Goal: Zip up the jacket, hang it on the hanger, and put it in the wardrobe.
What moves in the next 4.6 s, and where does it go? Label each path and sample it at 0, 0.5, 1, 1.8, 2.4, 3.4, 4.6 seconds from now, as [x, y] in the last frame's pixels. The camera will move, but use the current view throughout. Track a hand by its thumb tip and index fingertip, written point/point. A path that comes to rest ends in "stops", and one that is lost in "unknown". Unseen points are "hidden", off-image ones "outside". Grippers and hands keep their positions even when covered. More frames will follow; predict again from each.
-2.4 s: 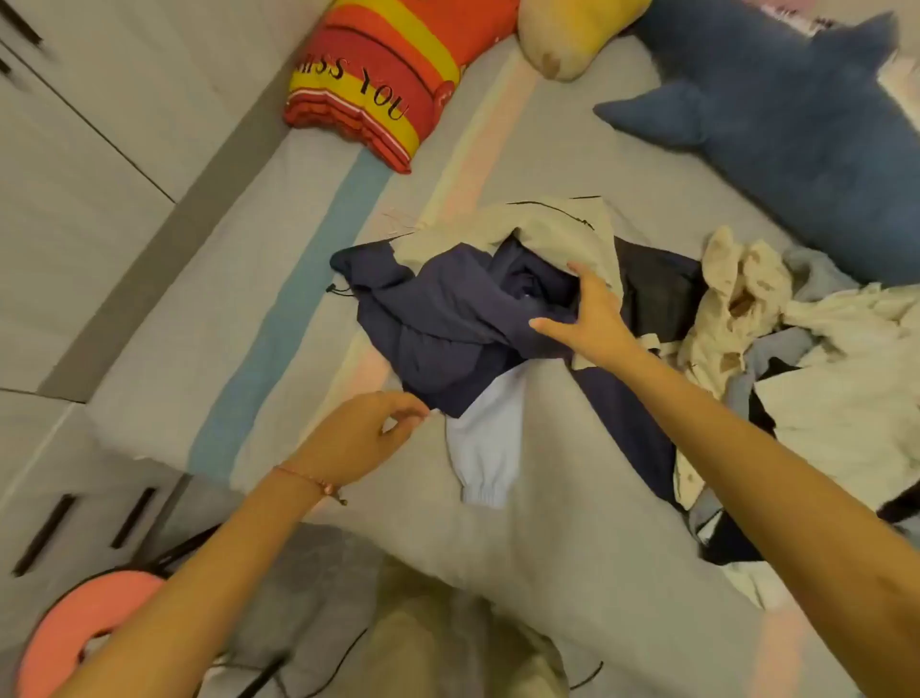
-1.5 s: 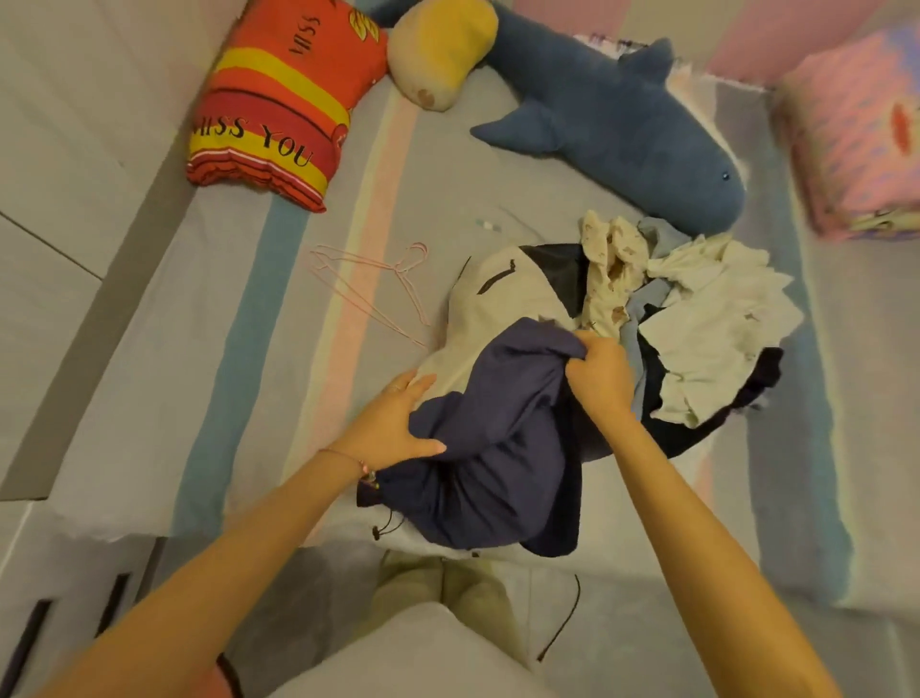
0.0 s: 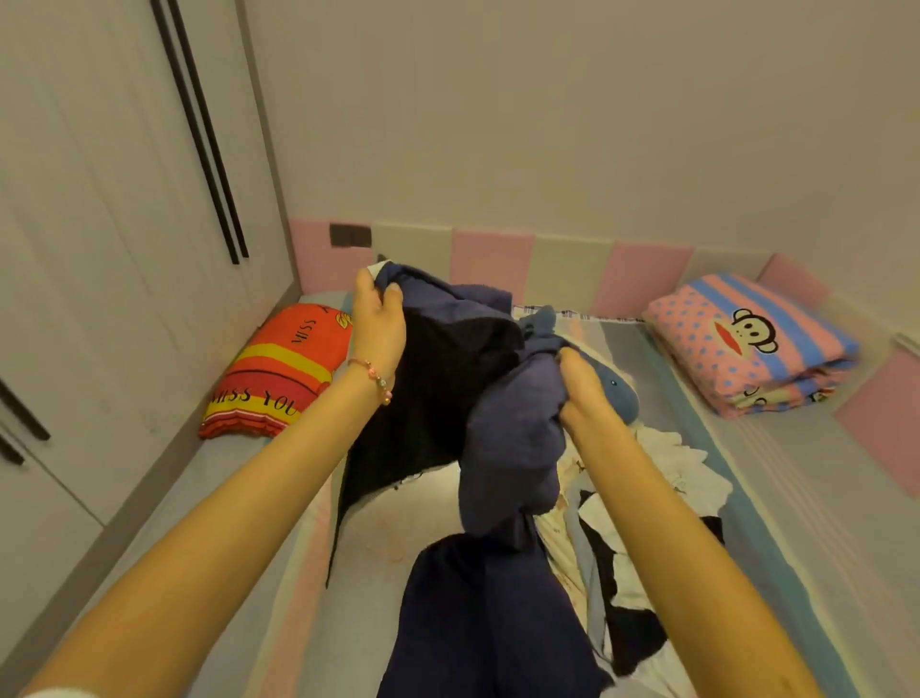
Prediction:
navy and cream hooded jacket: [453, 396] [533, 322] [497, 333] [483, 510] [485, 534] [475, 526] [477, 558]
left hand: [393, 284]/[394, 266] [423, 227]/[412, 224] [430, 196]/[425, 233] [408, 601]/[401, 599] [415, 589]/[410, 593] [376, 564]/[369, 559] [415, 639]/[416, 628]
right hand: [549, 360]/[528, 358] [732, 111]/[716, 111] [593, 27]/[590, 46] [473, 618]/[475, 646] [446, 658]/[439, 662] [512, 666]/[491, 654] [426, 674]/[424, 672]

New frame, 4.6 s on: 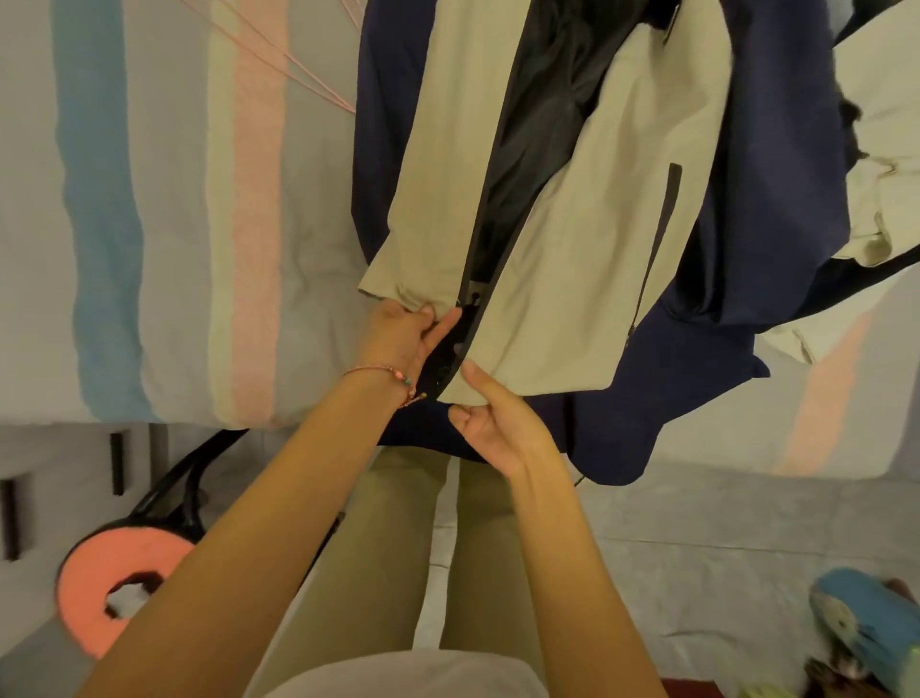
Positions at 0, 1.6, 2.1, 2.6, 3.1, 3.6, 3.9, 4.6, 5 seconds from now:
navy and cream hooded jacket: [575, 173] [578, 179] [582, 139] [636, 111] [750, 41] outside outside outside outside
left hand: [436, 308]/[436, 291] [425, 347]/[423, 315] [403, 348]/[401, 310] [477, 399]/[478, 420] [527, 397]/[528, 395] [575, 338]/[548, 286] [588, 302]/[532, 236] [584, 293]/[557, 254] [570, 317]/[527, 287]
right hand: [454, 367]/[452, 349] [470, 402]/[478, 392] [508, 393]/[527, 399] [551, 448]/[544, 462] [595, 433]/[553, 446] [583, 404]/[564, 350] [583, 376]/[551, 309] [570, 360]/[563, 308] [573, 366]/[557, 312]

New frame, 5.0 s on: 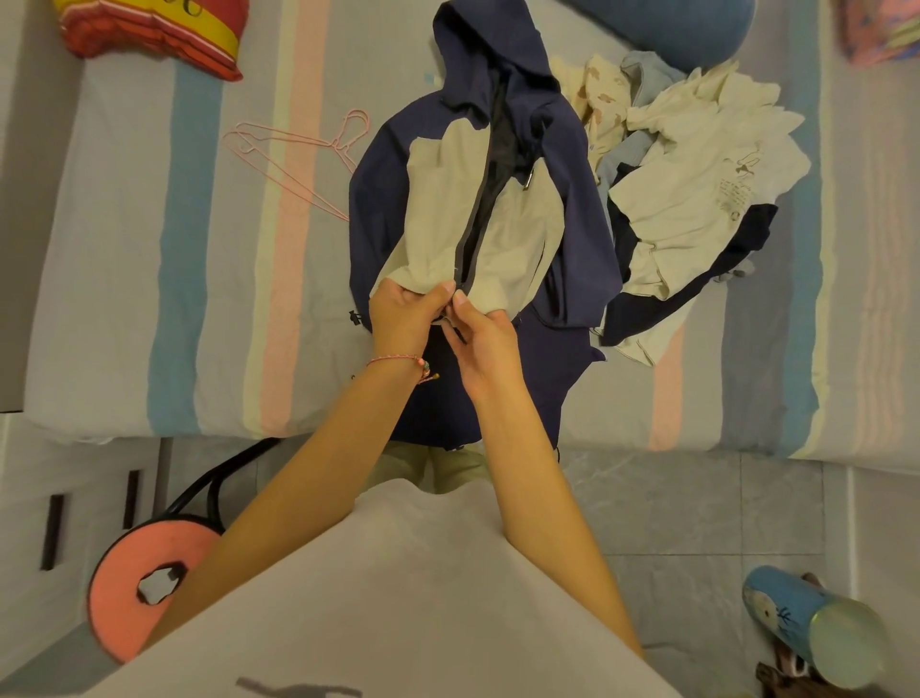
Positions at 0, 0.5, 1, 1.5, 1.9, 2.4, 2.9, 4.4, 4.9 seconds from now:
navy and cream hooded jacket: [486, 187] [484, 198] [479, 208] [474, 215] [468, 213] [470, 218] [450, 246] [418, 313] [422, 320]
left hand: [448, 279]/[435, 272] [455, 327]/[432, 313] [430, 325]/[428, 316] [412, 323]/[405, 301] [383, 315]/[381, 318] [389, 281]/[385, 293] [345, 306]/[331, 328] [412, 334]/[368, 338] [409, 317]/[363, 345]
right hand: [453, 299]/[452, 289] [453, 328]/[454, 323] [436, 333]/[442, 319] [424, 308]/[426, 308] [400, 308]/[410, 319] [422, 279]/[425, 287] [476, 203]/[484, 219] [411, 296]/[424, 309] [404, 291]/[415, 304]

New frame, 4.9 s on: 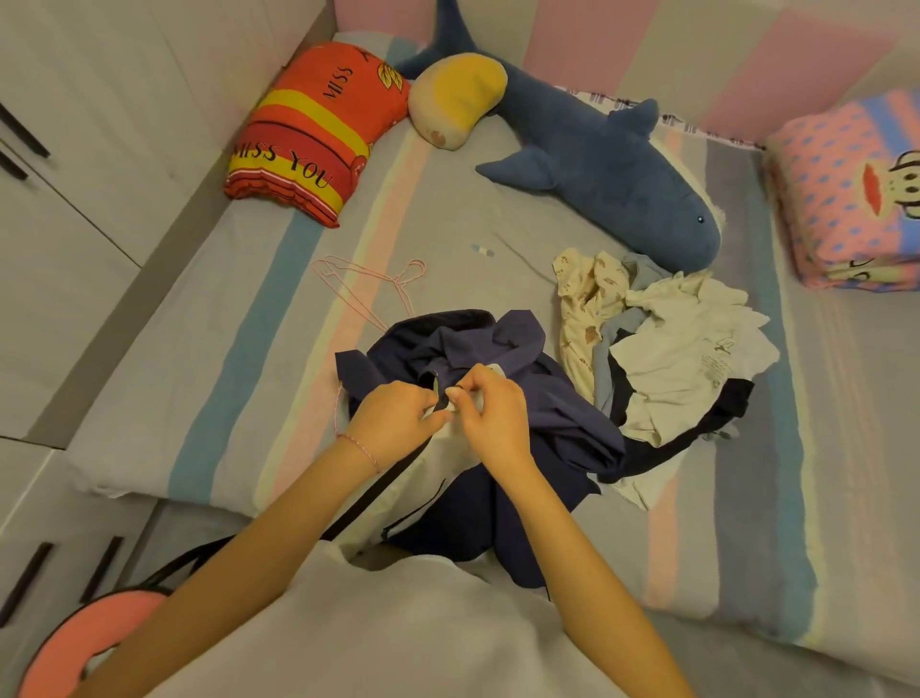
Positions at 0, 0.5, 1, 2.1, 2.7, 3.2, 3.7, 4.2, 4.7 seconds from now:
navy and cream hooded jacket: [460, 410] [455, 428] [418, 453] [424, 369] [421, 391] [442, 377] [418, 380] [397, 379] [391, 369]
pink wire hanger: [371, 288] [371, 288] [371, 288] [371, 288] [371, 288] [371, 288] [371, 288] [372, 282] [391, 234]
left hand: [450, 406]/[415, 419] [444, 447]/[404, 455] [390, 523]/[354, 530] [331, 283]/[339, 248] [362, 287]/[410, 288] [364, 304]/[301, 318] [332, 341]/[345, 335] [330, 325]/[340, 314] [328, 329]/[338, 313]
right hand: [450, 387]/[456, 397] [457, 379]/[468, 386] [448, 395]/[446, 398] [554, 320]/[529, 322] [499, 372]/[503, 367] [539, 310]/[548, 311] [474, 302]/[463, 267] [405, 318]/[411, 312] [412, 255]/[414, 249]

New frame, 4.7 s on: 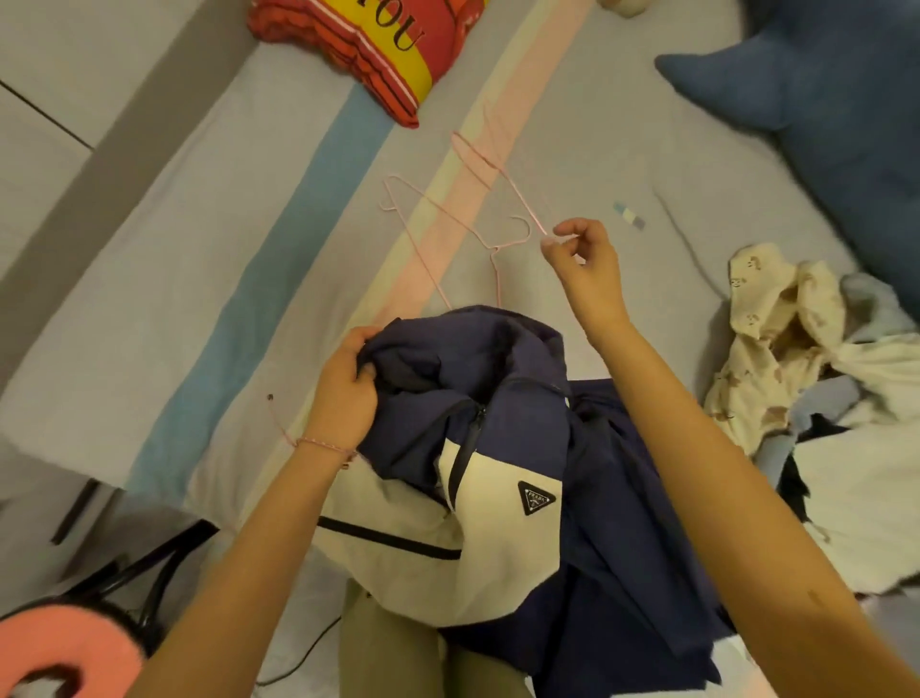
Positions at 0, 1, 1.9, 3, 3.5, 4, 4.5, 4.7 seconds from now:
navy and cream hooded jacket: [460, 468] hidden hidden hidden outside hidden hidden hidden

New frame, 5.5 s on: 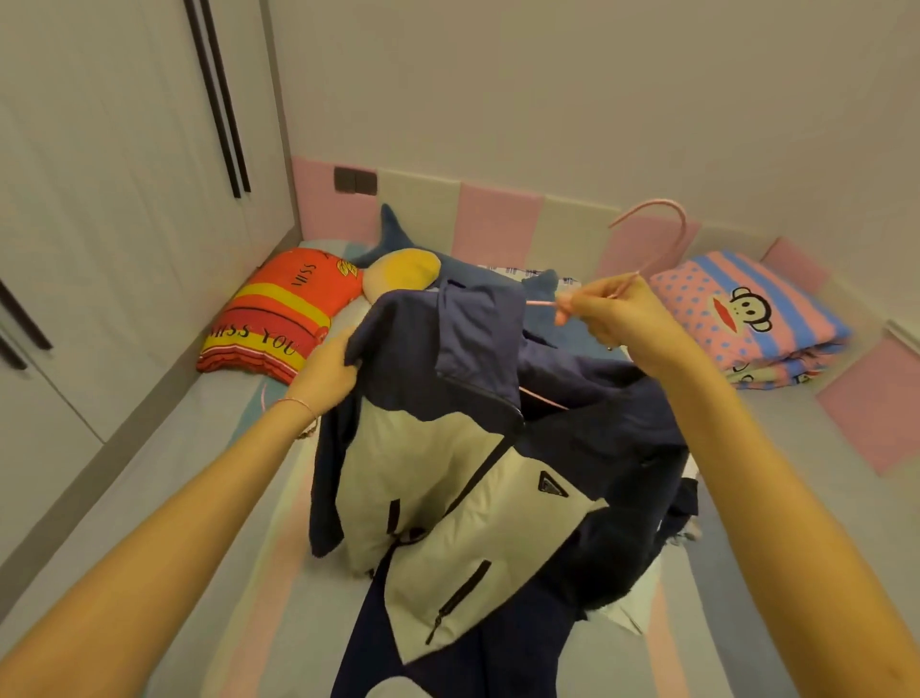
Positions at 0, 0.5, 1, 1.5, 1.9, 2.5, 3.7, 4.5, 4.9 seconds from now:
navy and cream hooded jacket: [489, 461] [457, 418] [478, 410] [508, 432] [516, 414] [517, 399] [434, 410] [125, 398] outside
pink wire hanger: [575, 338] [563, 330] [512, 280] [550, 318] [597, 300] [608, 273] [511, 273] [90, 217] outside
left hand: [351, 363]/[362, 337] [285, 333]/[292, 314] [530, 391]/[502, 360] [522, 461]/[530, 453] [456, 421]/[426, 370] [485, 376]/[464, 382] [268, 296]/[282, 288] [39, 241]/[27, 215] outside
right hand: [558, 289]/[560, 319] [589, 295]/[586, 321] [508, 237]/[505, 261] [550, 263]/[548, 277] [578, 239]/[576, 260] [597, 227]/[605, 260] [475, 235]/[500, 263] [26, 155]/[46, 187] outside

